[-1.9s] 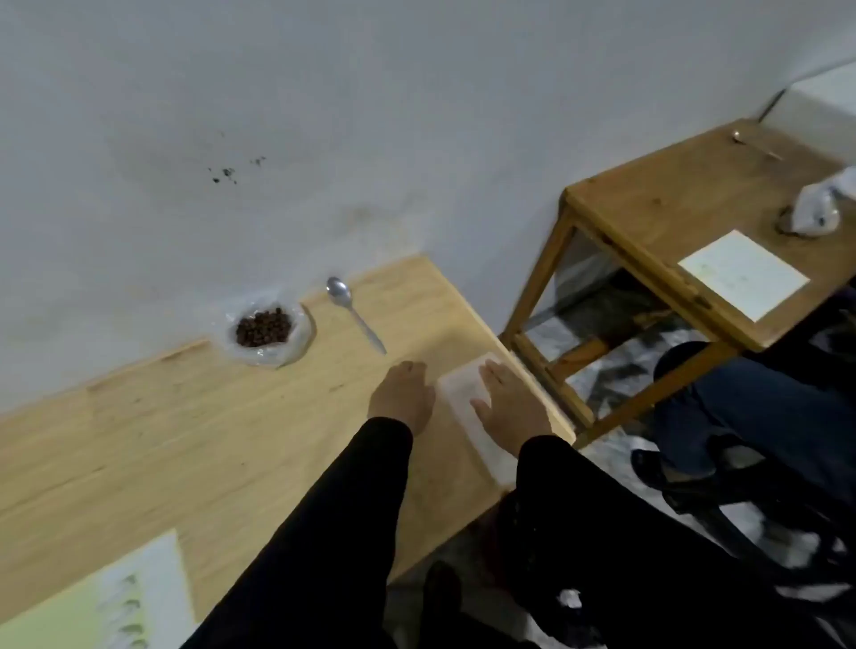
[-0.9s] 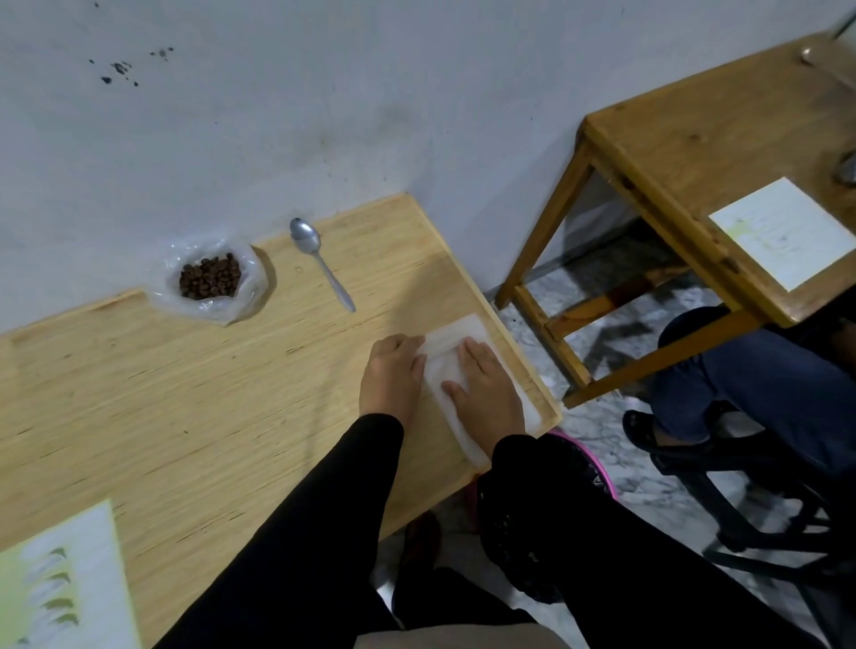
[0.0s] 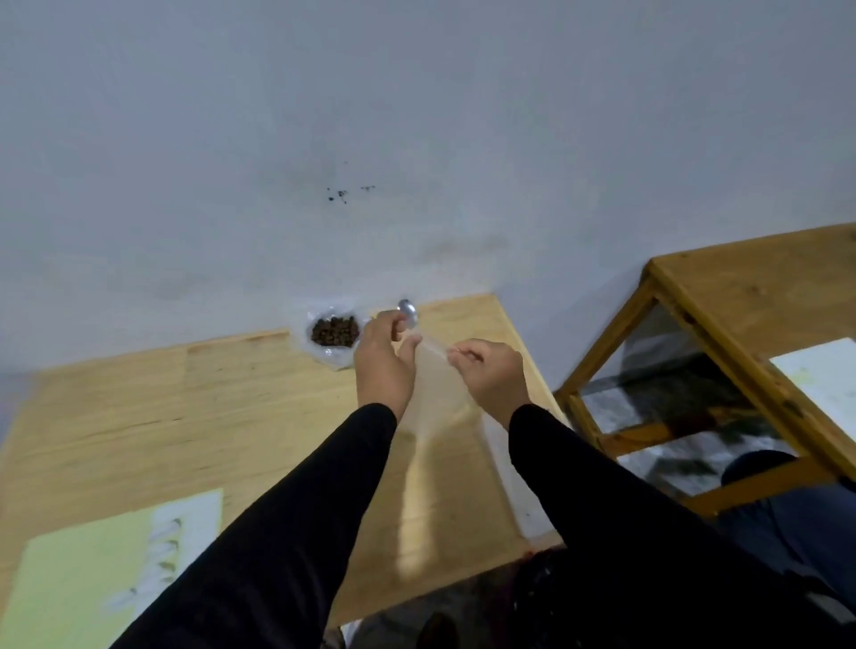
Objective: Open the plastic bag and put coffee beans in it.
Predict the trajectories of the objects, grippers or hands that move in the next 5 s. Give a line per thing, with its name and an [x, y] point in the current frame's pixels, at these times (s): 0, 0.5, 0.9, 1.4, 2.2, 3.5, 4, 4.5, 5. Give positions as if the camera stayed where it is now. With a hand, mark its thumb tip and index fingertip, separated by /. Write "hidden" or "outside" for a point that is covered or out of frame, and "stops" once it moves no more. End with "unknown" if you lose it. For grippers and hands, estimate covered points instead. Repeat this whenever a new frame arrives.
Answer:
clear plastic zip bag: [433, 385] [280, 353] [233, 354] [242, 355] [273, 372] [289, 373] [298, 374] [305, 369] [304, 368]
metal spoon: [409, 318] [409, 318] [409, 318] [409, 318] [409, 318] [363, 308] [372, 331] [373, 319] [357, 316]
left hand: [413, 336]/[409, 320] [261, 329]/[264, 327] [217, 337]/[225, 332] [201, 349]/[211, 342] [292, 384]/[256, 327] [321, 362]/[270, 339] [327, 367]/[276, 339] [332, 366]/[282, 335] [332, 364]/[283, 334]
right hand: [453, 353]/[453, 362] [277, 344]/[270, 333] [238, 341]/[223, 339] [277, 346]/[257, 347] [300, 354]/[278, 354] [368, 316]/[366, 313] [386, 323]/[375, 328] [402, 308]/[382, 311] [390, 300]/[371, 306]

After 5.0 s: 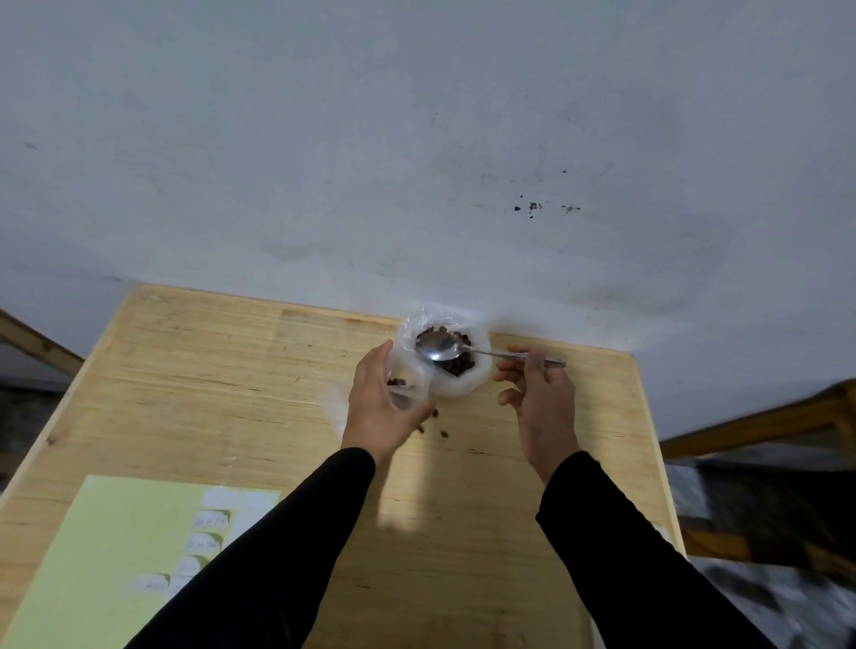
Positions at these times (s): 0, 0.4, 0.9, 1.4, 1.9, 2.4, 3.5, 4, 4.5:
clear plastic zip bag: [401, 385] [399, 385] [401, 382] [402, 382] [403, 380] [405, 379] [406, 389] [423, 387] [357, 436]
metal spoon: [484, 353] [476, 362] [492, 359] [494, 346] [485, 368] [462, 357] [533, 379] stops
left hand: [436, 398]/[390, 339] [433, 398]/[384, 338] [432, 396]/[386, 339] [436, 400]/[388, 339] [436, 398]/[387, 338] [437, 394]/[386, 337] [447, 403]/[393, 345] [473, 407]/[406, 335] [348, 372]/[334, 364]
right hand: [532, 349]/[507, 349] [509, 360]/[489, 361] [531, 356]/[509, 355] [537, 341]/[513, 342] [514, 365]/[496, 365] [498, 348]/[476, 352] [540, 411]/[544, 412] [447, 370]/[443, 360] [408, 351]/[396, 347]

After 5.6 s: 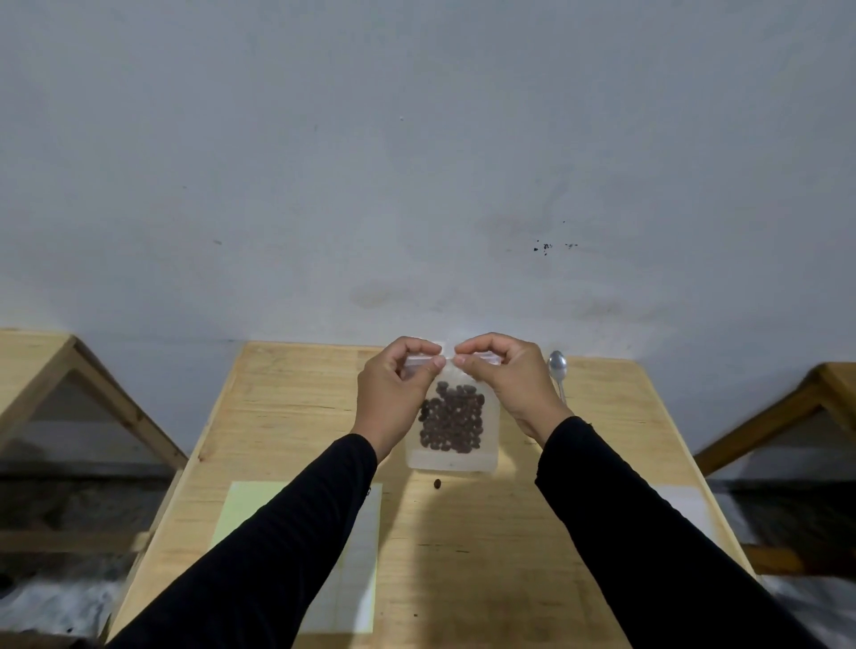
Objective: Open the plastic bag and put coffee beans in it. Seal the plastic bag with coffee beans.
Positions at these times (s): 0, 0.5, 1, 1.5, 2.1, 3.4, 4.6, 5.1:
clear plastic zip bag: [452, 412] [435, 456] [440, 539] stops
clear plastic zip bag: [690, 515] [690, 515] [690, 515] [690, 515] [690, 515] [654, 531] [482, 363] [483, 371]
left hand: [440, 356]/[440, 352] [421, 388]/[419, 387] [413, 500]/[412, 471] [431, 526]/[428, 502] [588, 496]/[583, 478] [636, 471]/[650, 478] [472, 354]/[476, 340] [473, 352]/[477, 345]
right hand: [454, 358]/[455, 354] [449, 417]/[449, 410] [454, 504]/[457, 488] [452, 542]/[455, 543] [658, 529]/[668, 495] [699, 495]/[707, 469] [488, 364]/[480, 354] [494, 364]/[478, 353]

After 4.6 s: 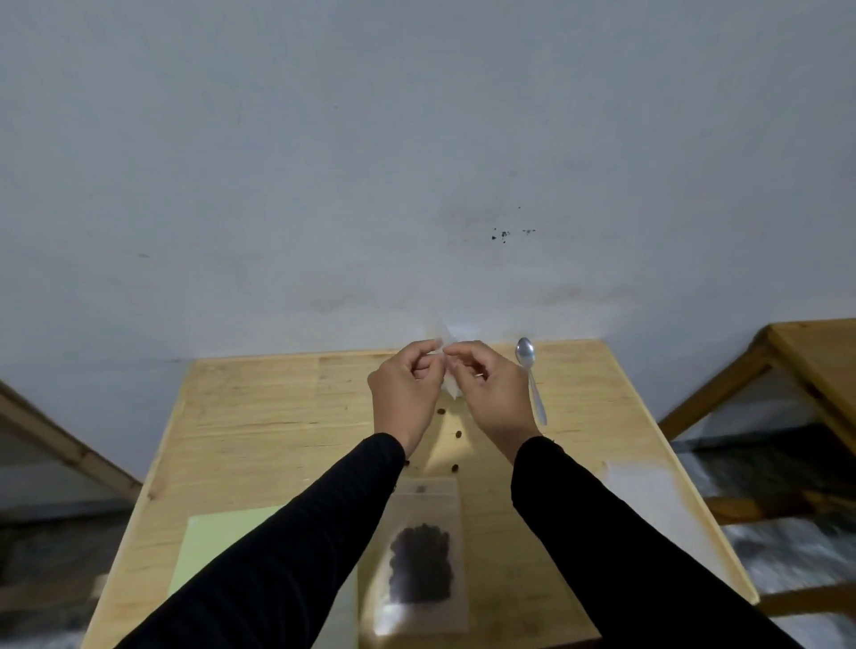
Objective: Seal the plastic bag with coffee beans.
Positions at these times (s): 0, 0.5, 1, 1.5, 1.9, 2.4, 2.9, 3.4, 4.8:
clear plastic zip bag: [449, 361] [449, 367] [455, 354] [459, 358] [438, 374] [424, 377] [417, 371] [418, 378] [435, 370]
metal spoon: [531, 379] [531, 379] [531, 379] [531, 379] [529, 373] [522, 371] [513, 347] [492, 370] [494, 347]
left hand: [438, 355]/[440, 340] [438, 353]/[442, 344] [465, 363]/[450, 318] [474, 378]/[444, 319] [462, 391]/[418, 345] [450, 392]/[401, 349] [447, 385]/[402, 346] [448, 393]/[404, 351] [462, 384]/[422, 343]
right hand: [454, 363]/[445, 354] [461, 363]/[443, 353] [478, 356]/[458, 341] [494, 351]/[476, 345] [539, 403]/[541, 399] [542, 400]/[547, 402] [537, 336]/[531, 346] [521, 366]/[504, 368] [526, 340]/[514, 343]

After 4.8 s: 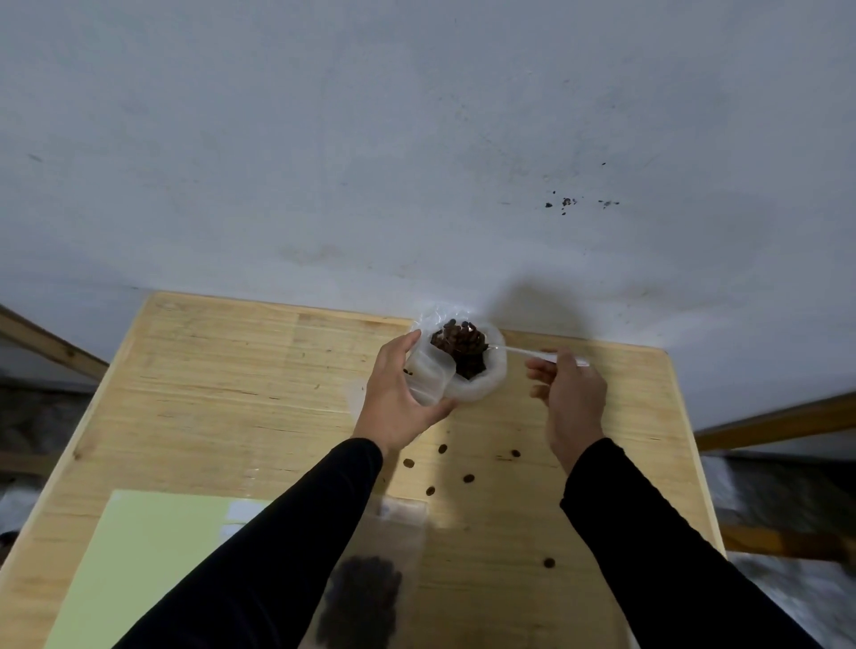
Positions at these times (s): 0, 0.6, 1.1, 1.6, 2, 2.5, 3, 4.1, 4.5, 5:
clear plastic zip bag: [425, 376] [426, 370] [427, 366] [426, 372] [427, 371] [440, 381] [505, 419] [458, 614] [445, 599] [361, 617]
metal spoon: [515, 351] [509, 348] [507, 360] [487, 342] [496, 385] [566, 392] [570, 378] stops
left hand: [459, 397]/[419, 330] [462, 393]/[419, 325] [461, 392]/[421, 324] [460, 388]/[417, 321] [462, 387]/[418, 321] [469, 392]/[416, 329] [545, 437]/[471, 333] [444, 455]/[451, 462] [457, 452]/[458, 454] [385, 459]/[382, 451]
right hand: [561, 352]/[543, 353] [539, 325]/[524, 336] [546, 358]/[525, 360] [525, 328]/[508, 336] [529, 414]/[523, 408] [576, 428]/[577, 424] [516, 377]/[509, 386] [515, 469]/[519, 478] [473, 462]/[481, 454] [417, 513]/[415, 507]

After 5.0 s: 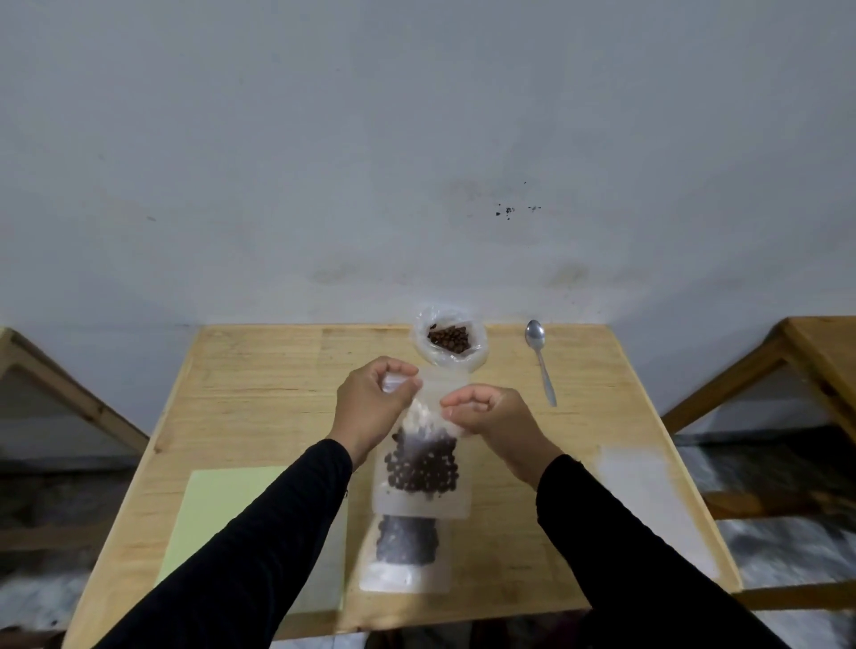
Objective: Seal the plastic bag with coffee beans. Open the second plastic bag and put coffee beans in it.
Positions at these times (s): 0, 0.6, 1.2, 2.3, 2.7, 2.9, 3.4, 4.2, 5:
clear plastic zip bag: [424, 450] [413, 512] [421, 516] stops
clear plastic zip bag: [657, 508] [657, 508] [657, 508] [650, 507] [664, 499] [665, 456] [533, 316] [470, 323] [479, 320]
left hand: [419, 377]/[416, 373] [397, 475]/[393, 449] [427, 470]/[433, 464] [608, 456]/[603, 440] [612, 433]/[630, 442] [616, 386]/[632, 394] [515, 306]/[514, 280] [464, 295]/[467, 291] [458, 306]/[462, 299]
right hand: [446, 412]/[444, 406] [435, 478]/[430, 467] [458, 495]/[458, 473] [653, 505]/[653, 480] [682, 469]/[679, 444] [676, 405]/[664, 393] [529, 317]/[522, 303] [469, 306]/[476, 291] [490, 310]/[473, 302]

